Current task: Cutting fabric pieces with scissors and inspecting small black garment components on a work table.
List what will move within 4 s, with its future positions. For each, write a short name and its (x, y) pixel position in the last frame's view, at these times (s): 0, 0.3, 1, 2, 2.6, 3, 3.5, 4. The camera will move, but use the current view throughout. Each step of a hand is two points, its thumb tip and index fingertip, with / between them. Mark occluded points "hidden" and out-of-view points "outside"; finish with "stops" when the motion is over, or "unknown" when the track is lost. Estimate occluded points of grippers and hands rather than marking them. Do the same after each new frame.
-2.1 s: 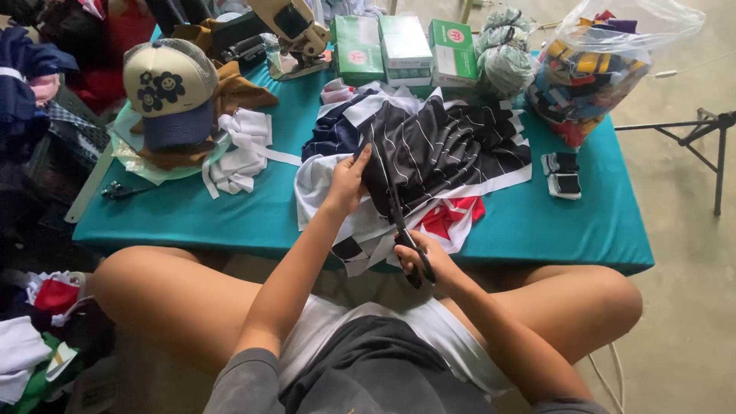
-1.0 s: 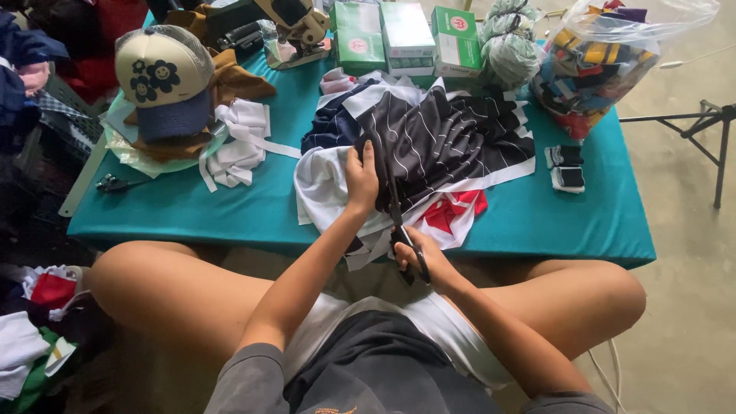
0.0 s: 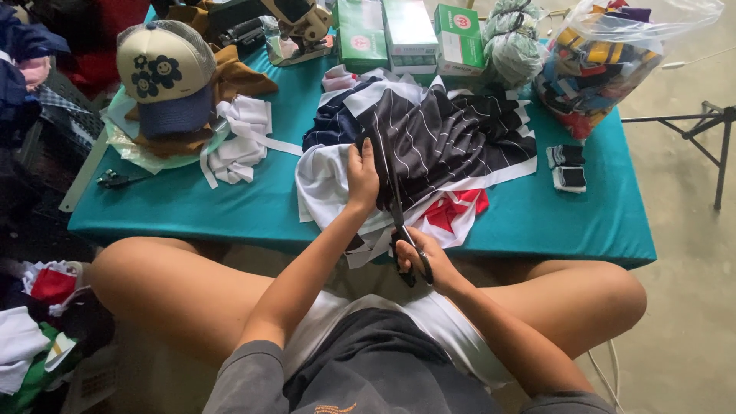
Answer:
large black scissors: (398, 216) (398, 217) (399, 218) (424, 230) (504, 182) (506, 173) (436, 192) (466, 185)
black pinstriped fabric with white reverse: (444, 143) (444, 143) (445, 142) (436, 144) (439, 141) (438, 152) (434, 149) (425, 148)
left hand: (364, 143)/(371, 158) (364, 143)/(371, 156) (363, 143)/(370, 156) (355, 131)/(363, 133) (436, 166)/(437, 166) (414, 155)/(425, 143) (347, 129)/(342, 140) (312, 132)/(320, 131)
right hand: (397, 241)/(392, 241) (396, 242)/(392, 244) (395, 242)/(393, 244) (442, 253)/(444, 267) (513, 197)/(502, 219) (516, 188)/(495, 213) (460, 215)/(447, 228) (491, 198)/(464, 225)

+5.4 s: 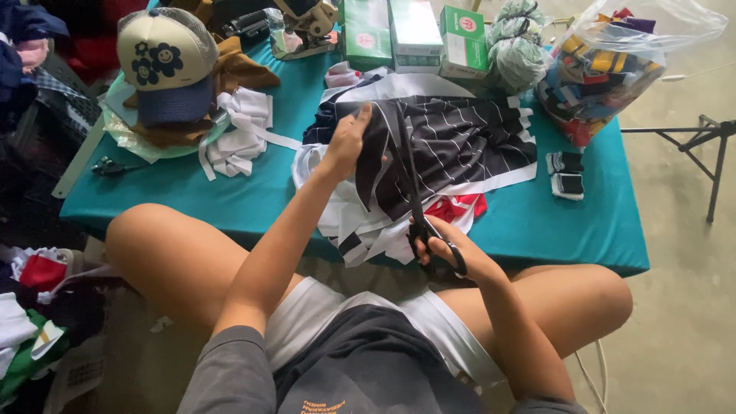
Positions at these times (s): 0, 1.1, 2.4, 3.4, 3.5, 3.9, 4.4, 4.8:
large black scissors: (416, 207) (419, 193) (416, 193) (419, 193) (419, 193) (420, 194) (420, 225) (441, 212)
left hand: (381, 101)/(381, 133) (385, 120)/(384, 151) (390, 118)/(389, 163) (393, 119)/(387, 170) (392, 119)/(387, 164) (392, 121)/(388, 164) (353, 119)/(362, 129) (364, 108)/(378, 119)
right hand: (427, 242)/(403, 225) (418, 229)/(408, 221) (413, 223)/(406, 211) (416, 222)/(409, 210) (415, 223)/(409, 210) (415, 223)/(411, 213) (445, 243)/(439, 274) (461, 248)/(440, 255)

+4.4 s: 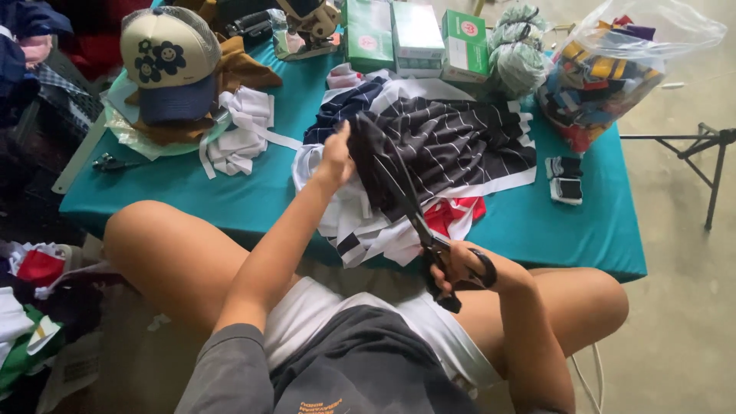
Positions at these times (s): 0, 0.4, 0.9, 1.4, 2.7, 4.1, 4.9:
large black scissors: (420, 227) (441, 213) (430, 206) (433, 200) (418, 202) stops
black pinstriped fabric with white reverse: (439, 149) (445, 148) (444, 149) (446, 150) (449, 149) (454, 149) (455, 150)
left hand: (355, 119)/(363, 130) (366, 109)/(380, 120) (375, 121)/(373, 120) (377, 97)/(381, 124) (370, 116)/(383, 118) (384, 118)/(401, 130) (391, 118)/(412, 127)
right hand: (444, 245)/(438, 275) (461, 249)/(440, 256) (422, 247)/(426, 220) (436, 232)/(425, 230) (422, 241)/(407, 219) (414, 226)/(411, 211) (413, 226)/(413, 213)

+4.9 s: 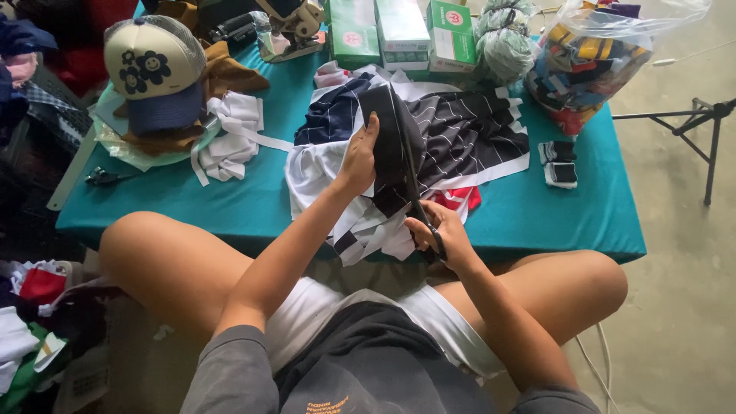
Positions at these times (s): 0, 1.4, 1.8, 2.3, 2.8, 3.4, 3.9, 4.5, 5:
large black scissors: (414, 193) (512, 167) (490, 169) (433, 189) (412, 198) (409, 185) stops
black pinstriped fabric with white reverse: (443, 143) (429, 146) (418, 143) (423, 147) (433, 141) (444, 139) stops
left hand: (377, 115)/(398, 122) (412, 177)/(413, 171) (316, 112)/(327, 124) (357, 102)/(361, 114) (351, 91)/(360, 96) (368, 123)/(382, 129) (378, 119)/(389, 124) (377, 124)/(388, 127) (374, 124)/(386, 126)
right hand: (406, 221)/(405, 209) (532, 190)/(494, 189) (508, 192)/(479, 203) (455, 224)/(431, 221) (442, 237)/(415, 233) (411, 215)/(402, 204) (407, 218)/(402, 215) (408, 218)/(402, 212) (407, 216)/(405, 209)

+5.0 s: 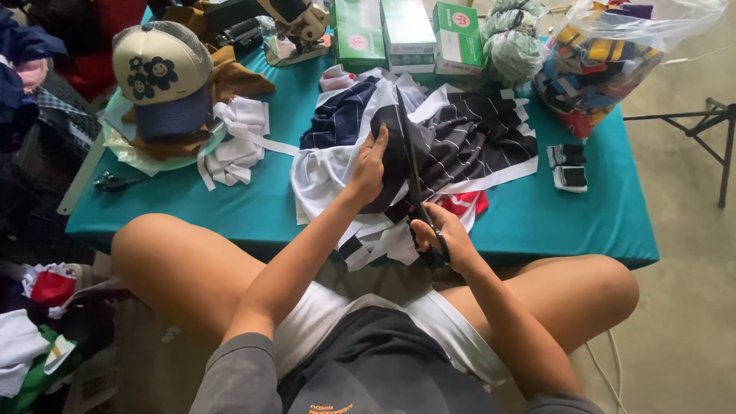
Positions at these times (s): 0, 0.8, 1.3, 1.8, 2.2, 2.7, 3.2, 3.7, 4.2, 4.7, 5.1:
large black scissors: (415, 193) (413, 193) (414, 194) (419, 189) (418, 190) (418, 189) (420, 188) (430, 179) (432, 180) (433, 175) (446, 162)
long black fabric strip: hidden hidden hidden hidden hidden hidden hidden (408, 167) (410, 167) (409, 166) (393, 170)
left hand: (378, 129)/(390, 130) (380, 121)/(384, 142) (381, 124)/(391, 138) (388, 126)/(400, 138) (387, 121)/(402, 132) (384, 124)/(397, 136) (391, 124)/(405, 134) (409, 143)/(418, 150) (411, 143)/(421, 152) (412, 137)/(422, 151) (402, 140)/(409, 147)
right hand: (412, 222)/(409, 214) (410, 224)/(406, 213) (412, 225)/(405, 210) (417, 223)/(405, 202) (415, 219)/(405, 204) (412, 218)/(409, 206) (414, 218)/(411, 207) (423, 209)/(413, 201) (423, 204)/(417, 202) (422, 201)/(422, 198) (425, 188)/(446, 178)

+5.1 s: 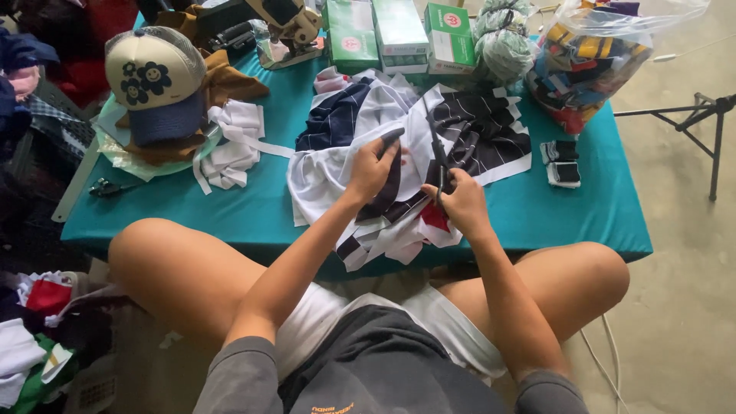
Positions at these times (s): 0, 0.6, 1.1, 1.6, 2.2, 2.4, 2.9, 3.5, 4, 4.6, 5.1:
long black fabric strip: (389, 170) (439, 178) (460, 152) (438, 153) (458, 157) (464, 155) (452, 154) (471, 165) (467, 69) (416, 193) (427, 176)
left hand: (397, 140)/(404, 147) (440, 191)/(453, 188) (419, 191)/(411, 194) (330, 170)/(330, 169) (363, 188)/(347, 178) (346, 187)/(345, 178) (344, 181)/(341, 178) (414, 213)/(413, 217) (394, 75)/(385, 65) (418, 204)/(437, 165) (429, 186)/(433, 160)
right hand: (421, 187)/(442, 177) (426, 186)/(425, 178) (523, 108)/(526, 111) (553, 112)/(561, 117) (558, 111)/(560, 114) (584, 111)/(580, 99) (523, 123)/(527, 131) (510, 129)/(504, 134) (565, 101)/(566, 83) (436, 194)/(430, 196) (427, 173)/(421, 156)

